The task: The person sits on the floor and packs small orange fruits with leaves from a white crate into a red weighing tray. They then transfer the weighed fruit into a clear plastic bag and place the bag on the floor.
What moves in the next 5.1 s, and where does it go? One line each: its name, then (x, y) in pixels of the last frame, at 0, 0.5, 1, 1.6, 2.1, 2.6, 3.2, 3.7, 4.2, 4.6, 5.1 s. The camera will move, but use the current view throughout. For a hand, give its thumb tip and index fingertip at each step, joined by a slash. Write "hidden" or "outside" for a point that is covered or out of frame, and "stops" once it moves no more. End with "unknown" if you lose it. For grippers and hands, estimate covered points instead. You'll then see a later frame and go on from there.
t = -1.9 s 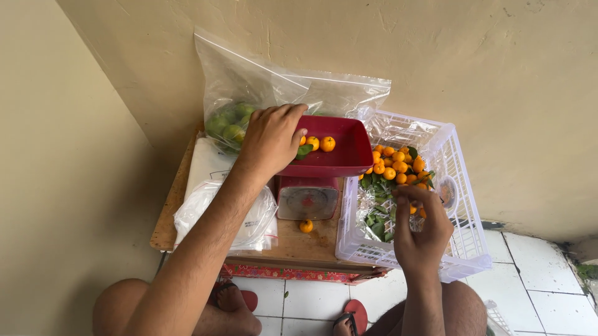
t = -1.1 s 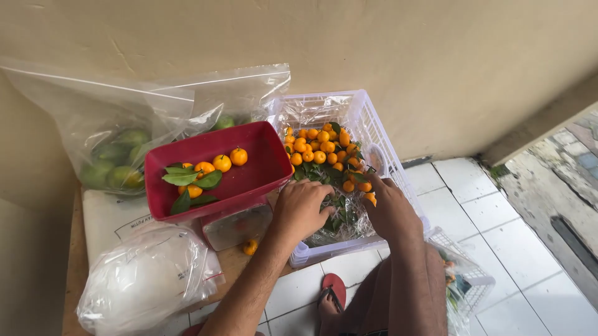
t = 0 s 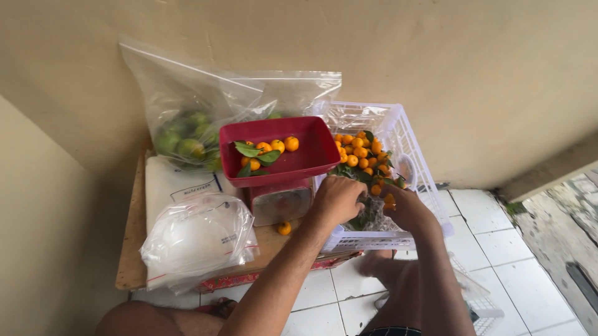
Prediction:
small orange fruit: hidden (371, 185) (332, 179) (246, 171) stops
small orange fruit: (389, 201) (382, 185) (384, 183) (381, 185) (342, 145) (314, 154) stops
small orange fruit: hidden hidden hidden hidden hidden hidden hidden (385, 183) (376, 186) (368, 189) (365, 179)
small orange fruit: hidden hidden hidden hidden hidden hidden (377, 191) (377, 191) (376, 203) stops
left hand: (362, 206)/(364, 195) (372, 194)/(375, 177) (327, 189)/(330, 171) (225, 158)/(227, 141) (224, 171)/(228, 153) (241, 181)/(243, 163) (363, 199)/(366, 191) (356, 199)/(357, 187) (358, 200)/(360, 187) (370, 194)/(372, 176) (365, 187)/(374, 170)
right hand: (382, 213)/(380, 196) (376, 187)/(378, 180) (377, 183)/(372, 181) (376, 190)/(370, 181) (336, 148)/(344, 132) (342, 138)/(339, 123) (395, 191)/(387, 185) (392, 189)/(381, 177) (381, 204)/(381, 197) (380, 181)/(374, 170) (378, 209)/(368, 200)

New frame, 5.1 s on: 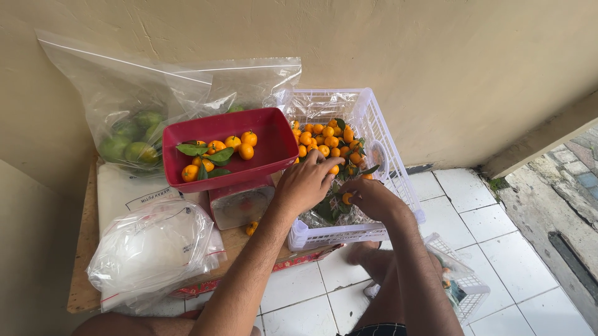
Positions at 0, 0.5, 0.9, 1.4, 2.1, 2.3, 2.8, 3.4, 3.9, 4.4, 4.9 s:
small orange fruit: (334, 169) (346, 193) (238, 133) (257, 147) stops
small orange fruit: (348, 198) (344, 201) (342, 203) (340, 199) (343, 197) (344, 183) (266, 140) (251, 161) stops
small orange fruit with leaf: hidden hidden hidden hidden hidden hidden hidden (353, 187) (358, 191) (361, 195) (364, 198)
left hand: (330, 178)/(339, 159) (343, 204)/(350, 180) (234, 151)/(234, 127) (200, 181)/(203, 159) (151, 247)/(156, 237) (95, 254)/(101, 245) (76, 274)/(89, 243) (94, 269)/(99, 246) (154, 296)/(155, 274) (331, 198)/(332, 186) (326, 200)/(339, 187)
right hand: (349, 199)/(339, 190) (347, 207)/(347, 197) (344, 207)/(341, 198) (340, 205)/(339, 195) (343, 203)/(341, 195) (344, 190)/(342, 181) (270, 147)/(267, 130) (357, 155)/(350, 146) (361, 190)/(356, 175) (365, 191)/(353, 176) (359, 203)/(350, 183)

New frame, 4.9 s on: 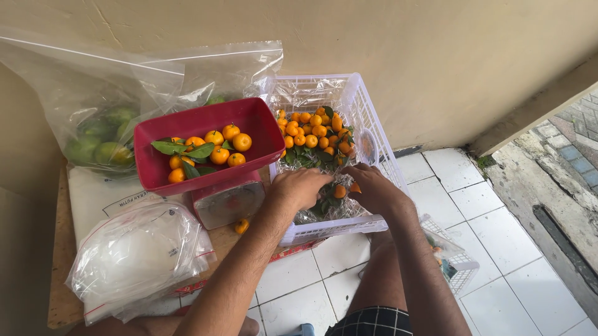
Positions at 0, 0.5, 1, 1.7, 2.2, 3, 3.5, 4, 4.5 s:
small orange fruit with leaf: (340, 191) (338, 191) (336, 198) (332, 199) (307, 178) (242, 124) (230, 131) (227, 133) (232, 142)
small orange fruit with leaf: (356, 188) (356, 190) (355, 193) (351, 192) (351, 191) (349, 188) (349, 188) (348, 186) (333, 149)
left hand: (318, 194)/(330, 179) (317, 200)/(337, 182) (329, 205)/(335, 194) (326, 205)/(329, 194) (319, 202)/(319, 198) (245, 138)/(247, 117) (228, 138)/(233, 120) (222, 151)/(222, 133) (185, 152)/(193, 133)
right hand: (352, 194)/(342, 174) (356, 195)/(347, 177) (362, 189)/(357, 184) (358, 184)/(353, 183) (357, 182)/(352, 183) (353, 180)/(352, 181) (352, 182)/(352, 183) (350, 180)/(351, 181) (342, 152)/(340, 148)

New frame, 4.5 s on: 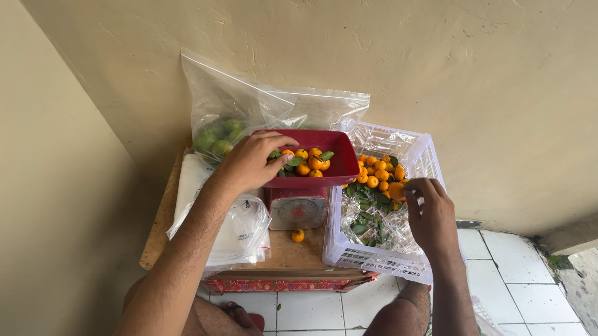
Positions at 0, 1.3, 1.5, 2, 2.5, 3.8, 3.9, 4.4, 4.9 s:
small orange fruit with leaf: (396, 190) (339, 160) stops
small orange fruit with leaf: hidden hidden hidden hidden hidden (316, 169) (288, 152) (275, 156) (262, 160)
left hand: (289, 156)/(297, 145) (368, 214)/(370, 209) (370, 213)/(372, 208) (375, 209)/(377, 204) (376, 210)/(379, 201) (318, 183)/(324, 161) (289, 166)/(294, 145) (316, 169)/(325, 154) (358, 216)/(360, 210)
right hand: (407, 191)/(406, 187) (411, 220)/(402, 213) (407, 211)/(397, 204) (408, 209)/(400, 206) (411, 207)/(401, 202) (390, 222)/(384, 221) stops

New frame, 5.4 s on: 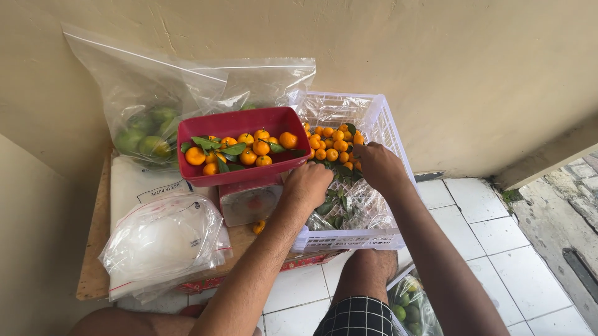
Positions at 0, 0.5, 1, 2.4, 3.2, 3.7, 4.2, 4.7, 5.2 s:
small orange fruit with leaf: hidden hidden hidden (337, 185) (283, 124) (276, 136) stops
left hand: (324, 189)/(324, 185) (326, 186)/(325, 185) (331, 186)/(327, 174) (333, 198)/(335, 180) (136, 301)/(145, 288) (124, 296)/(134, 287) (123, 300)/(130, 291) (211, 277)/(217, 266) (324, 243)/(327, 234)
right hand: (365, 161)/(355, 161) (362, 174)/(357, 172) (334, 174)/(329, 173) (343, 184)/(335, 179) (304, 111)/(304, 105) (346, 188)/(343, 183) (344, 199)/(342, 196) (339, 196)/(339, 197) (340, 195)/(339, 195)

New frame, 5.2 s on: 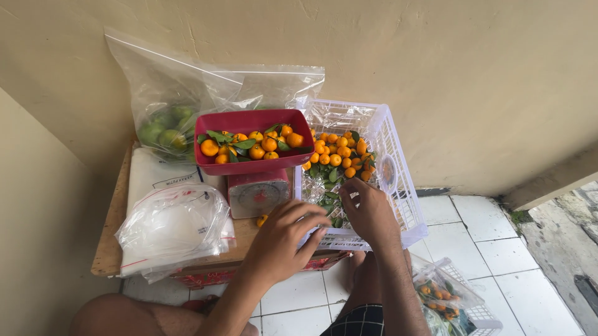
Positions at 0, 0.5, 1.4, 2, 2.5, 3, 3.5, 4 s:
small orange fruit: hidden (353, 172) (351, 163) (359, 151) (322, 115) (235, 163) stops
left hand: (323, 229)/(326, 222) (337, 204)/(329, 199) (341, 202)/(335, 201) (326, 227)/(330, 218) (139, 214)/(149, 206) (173, 199)/(183, 193) (188, 206)/(198, 199) (193, 212)/(201, 204)
right hand: (342, 190)/(341, 191) (363, 188)/(354, 192) (359, 181)/(353, 170) (358, 160)/(354, 148) (328, 124)/(325, 109) (301, 155)/(293, 138) (351, 192)/(346, 186) (347, 191)/(344, 185)

